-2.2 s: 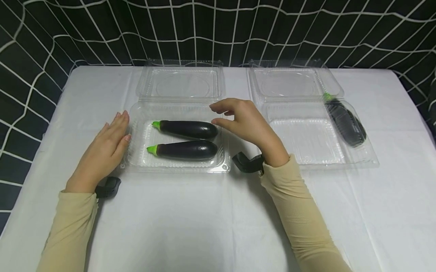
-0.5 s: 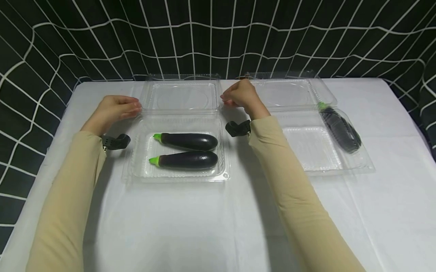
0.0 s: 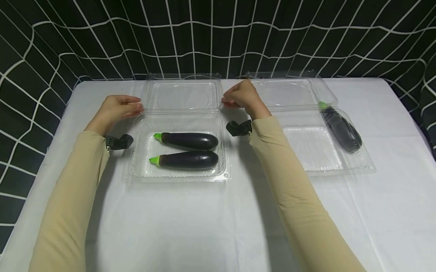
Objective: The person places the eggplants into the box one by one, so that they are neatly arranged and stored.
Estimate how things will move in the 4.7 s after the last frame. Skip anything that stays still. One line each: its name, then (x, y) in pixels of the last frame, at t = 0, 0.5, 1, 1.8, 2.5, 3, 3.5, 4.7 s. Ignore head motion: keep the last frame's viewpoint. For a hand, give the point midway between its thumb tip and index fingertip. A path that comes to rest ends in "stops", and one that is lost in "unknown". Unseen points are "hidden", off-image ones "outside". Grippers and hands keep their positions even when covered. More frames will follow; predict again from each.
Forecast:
clear plastic clamshell box: (180, 130) (180, 128) (180, 122) (181, 113) (181, 108) (182, 107) (184, 102) (181, 108)
left hand: (157, 107) (155, 107) (154, 108) (153, 104) (153, 102) (150, 82) (149, 81) (136, 81)
right hand: (232, 103) (232, 101) (233, 96) (235, 79) (236, 70) (238, 70) (240, 68) (247, 67)

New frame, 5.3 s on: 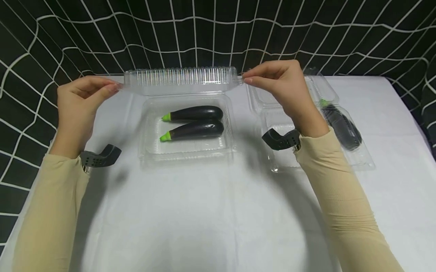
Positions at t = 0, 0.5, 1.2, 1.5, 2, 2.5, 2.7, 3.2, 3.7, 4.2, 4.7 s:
left hand: (137, 89) (140, 115) (146, 135) (150, 139) (148, 140) (154, 145) (157, 148) (158, 149) (158, 149) (156, 148) (151, 140)
right hand: (252, 84) (250, 107) (246, 129) (245, 135) (244, 141) (244, 141) (243, 141) (243, 141) (241, 141) (239, 139) (234, 137)

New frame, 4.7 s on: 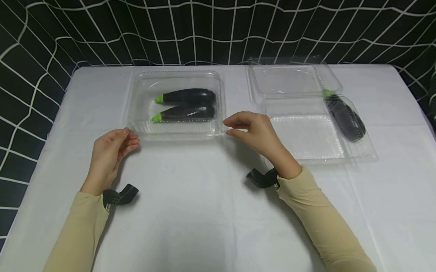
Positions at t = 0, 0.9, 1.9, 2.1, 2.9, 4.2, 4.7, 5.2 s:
clear plastic clamshell box: (307, 113) (307, 113) (307, 113) (307, 113) (307, 113) (297, 113) (296, 113) hidden
dark purple eggplant with green stem: (345, 116) (345, 116) (345, 116) (345, 116) (345, 116) (336, 113) (341, 112) (353, 108)
left hand: (149, 133) (139, 128) (179, 131) (220, 134) (277, 128) (264, 129) (264, 128) unknown
right hand: (234, 129) (236, 123) (326, 111) (345, 111) (375, 117) (342, 119) (348, 120) (356, 120)

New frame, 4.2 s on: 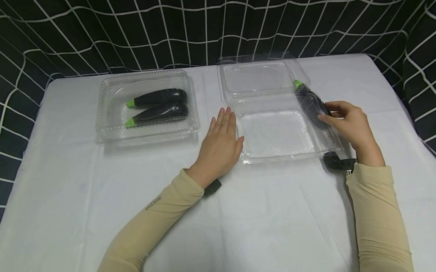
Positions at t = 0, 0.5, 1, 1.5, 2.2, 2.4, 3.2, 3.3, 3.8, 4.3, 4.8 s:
dark purple eggplant with green stem: (313, 106) (317, 104) (327, 100) (331, 97) (332, 91) (332, 91) (329, 92) (327, 93) (317, 99) (303, 115) (291, 127)
right hand: (322, 111) (328, 112) (335, 110) (341, 109) (343, 104) (343, 104) (342, 105) (341, 106) (335, 111) (322, 120) (312, 130)

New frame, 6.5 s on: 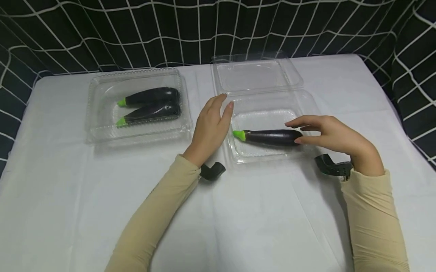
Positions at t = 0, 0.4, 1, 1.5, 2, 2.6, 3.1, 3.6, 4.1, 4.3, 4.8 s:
clear plastic clamshell box: (268, 108) (268, 108) (271, 108) (271, 108) (273, 103) (274, 97) (274, 94) (268, 94) (260, 91) (258, 90) (256, 86)
left hand: (237, 103) (229, 87) (231, 93) (236, 95) (236, 94) (236, 92) (234, 86) (227, 80) (217, 67) (215, 63) (213, 62)
right hand: (295, 134) (321, 107) (319, 84) (305, 86) (310, 83) (312, 76) (314, 78) (309, 77) (302, 75) (301, 74) (299, 70)

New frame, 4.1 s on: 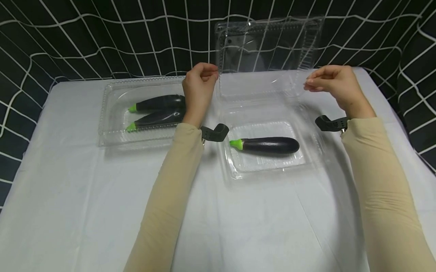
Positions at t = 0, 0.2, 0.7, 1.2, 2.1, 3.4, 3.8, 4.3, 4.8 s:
clear plastic clamshell box: (267, 100) (265, 100) (263, 96) (263, 93) (262, 97) (265, 111) (265, 116) (265, 120) (265, 120)
left hand: (226, 77) (224, 73) (222, 73) (222, 74) (220, 75) (224, 96) (224, 106) (226, 124) (226, 139)
right hand: (308, 86) (307, 85) (306, 81) (320, 52) (327, 65) (339, 86) (340, 96) (338, 111) (330, 128)

